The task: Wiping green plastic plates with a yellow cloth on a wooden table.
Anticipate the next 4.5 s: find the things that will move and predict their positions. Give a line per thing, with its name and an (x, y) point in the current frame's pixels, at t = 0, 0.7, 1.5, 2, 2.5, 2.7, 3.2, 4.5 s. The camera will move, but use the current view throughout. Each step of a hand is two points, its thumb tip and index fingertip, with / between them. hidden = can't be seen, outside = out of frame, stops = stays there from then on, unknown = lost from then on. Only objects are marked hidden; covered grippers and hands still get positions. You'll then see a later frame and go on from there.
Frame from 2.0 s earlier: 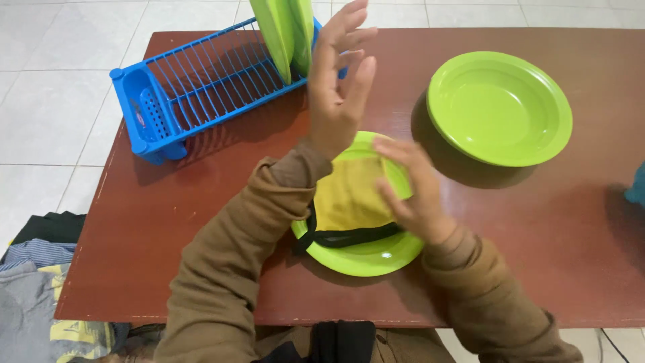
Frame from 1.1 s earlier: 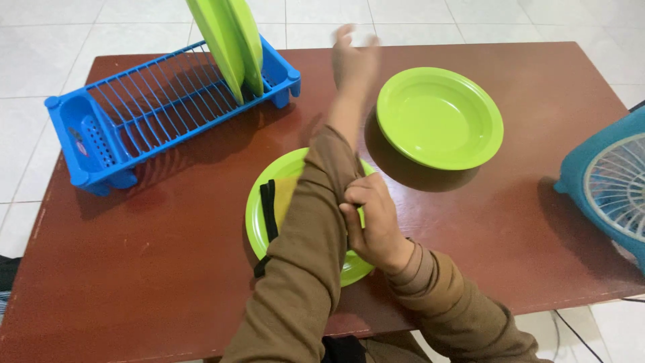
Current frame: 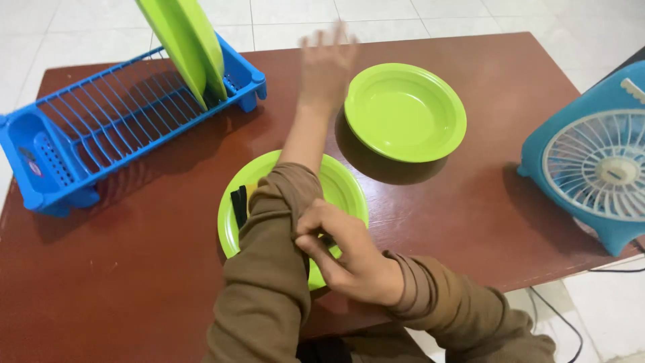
yellow cloth with black trim: (245, 207) (245, 207) (309, 208) (311, 204) (306, 207) (305, 210) (304, 206) (287, 219)
left hand: (326, 35)/(318, 11) (367, 137)/(369, 112) (326, 227)/(336, 188) (326, 227)/(337, 187) (325, 227)/(334, 187) (324, 229)/(333, 189) (321, 242)/(310, 194) (312, 232)/(326, 203)
right hand: (302, 245)/(301, 240) (361, 187)/(361, 182) (346, 164)/(342, 141) (344, 165)/(338, 147) (340, 166)/(334, 157) (340, 168)/(333, 160) (338, 171)/(331, 163) (338, 171)/(341, 135)

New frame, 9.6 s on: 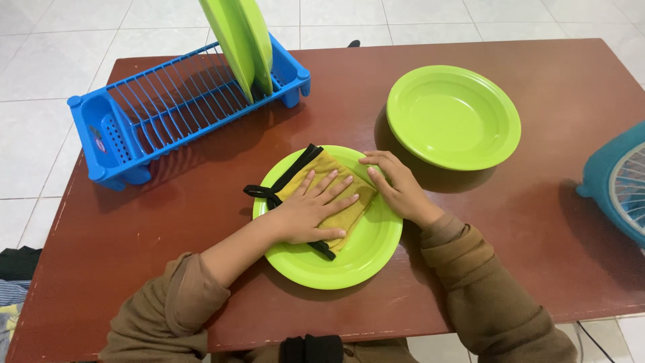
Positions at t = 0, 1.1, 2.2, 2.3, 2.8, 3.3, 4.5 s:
yellow cloth with black trim: (321, 200) (306, 233) (317, 209) (316, 209) (316, 209) (314, 214) (299, 222)
left hand: (343, 236)/(357, 197) (334, 285)/(360, 239) (338, 240)/(354, 198) (339, 240)/(354, 198) (340, 242)/(354, 198) (339, 248)/(350, 204) (371, 167)/(391, 158)
right hand: (371, 171)/(362, 160) (370, 172)/(364, 159) (369, 173)/(362, 157) (369, 172)/(363, 158) (369, 172)/(361, 157) (368, 174)/(362, 159) (280, 70)/(267, 46)

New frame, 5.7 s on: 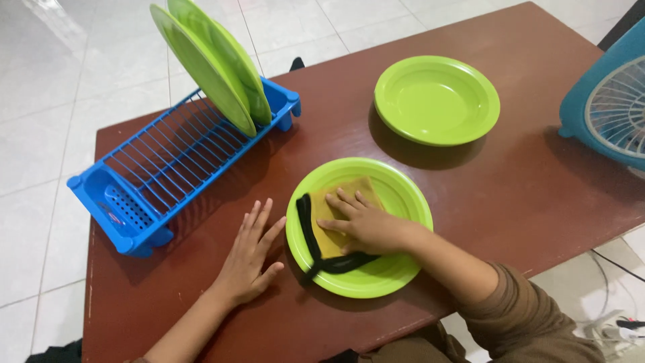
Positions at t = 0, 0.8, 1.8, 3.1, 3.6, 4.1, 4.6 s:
yellow cloth with black trim: (341, 226) (360, 237) (357, 231) (389, 225) (394, 185) (394, 184) (395, 198)
left hand: (285, 260)/(283, 215) (291, 278)/(301, 240) (291, 282)/(300, 240) (297, 271)/(302, 228) (294, 262)/(301, 227) stops
right hand: (344, 251)/(319, 222) (346, 280)/(315, 239) (341, 265)/(324, 230) (353, 258)/(356, 208) (376, 201)/(369, 169) (381, 200)/(373, 169) (375, 214)/(373, 175)

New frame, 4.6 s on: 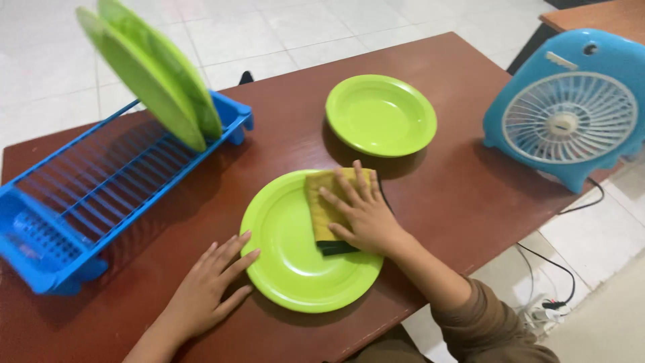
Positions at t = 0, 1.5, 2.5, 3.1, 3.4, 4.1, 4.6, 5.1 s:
yellow cloth with black trim: (346, 210) (334, 221) (352, 244) (308, 251) stops
left hand: (247, 289)/(256, 250) (243, 300)/(249, 261) stops
right hand: (330, 226)/(323, 188) (316, 255)/(303, 218) (339, 271)/(326, 237) (302, 283)/(276, 253) (305, 282)/(279, 250) (305, 282)/(279, 250) (307, 281)/(281, 249) (310, 286)/(281, 254)

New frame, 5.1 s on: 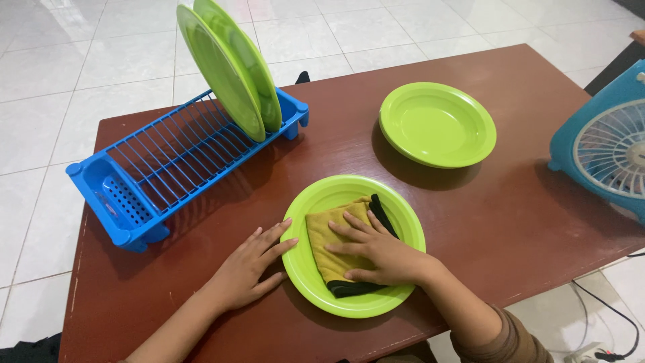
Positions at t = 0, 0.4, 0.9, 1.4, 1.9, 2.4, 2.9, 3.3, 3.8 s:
yellow cloth with black trim: (351, 245) (351, 248) (363, 228) (362, 230) (362, 230) (362, 230) (362, 230) (345, 265) (361, 231)
right hand: (346, 277)/(325, 240) (345, 283)/(326, 260) (349, 254)/(340, 226) (346, 261)/(337, 227) (346, 261)/(338, 228) (346, 262)/(338, 227) (348, 261)/(338, 228) (352, 305)/(323, 276) (353, 253)/(342, 225)

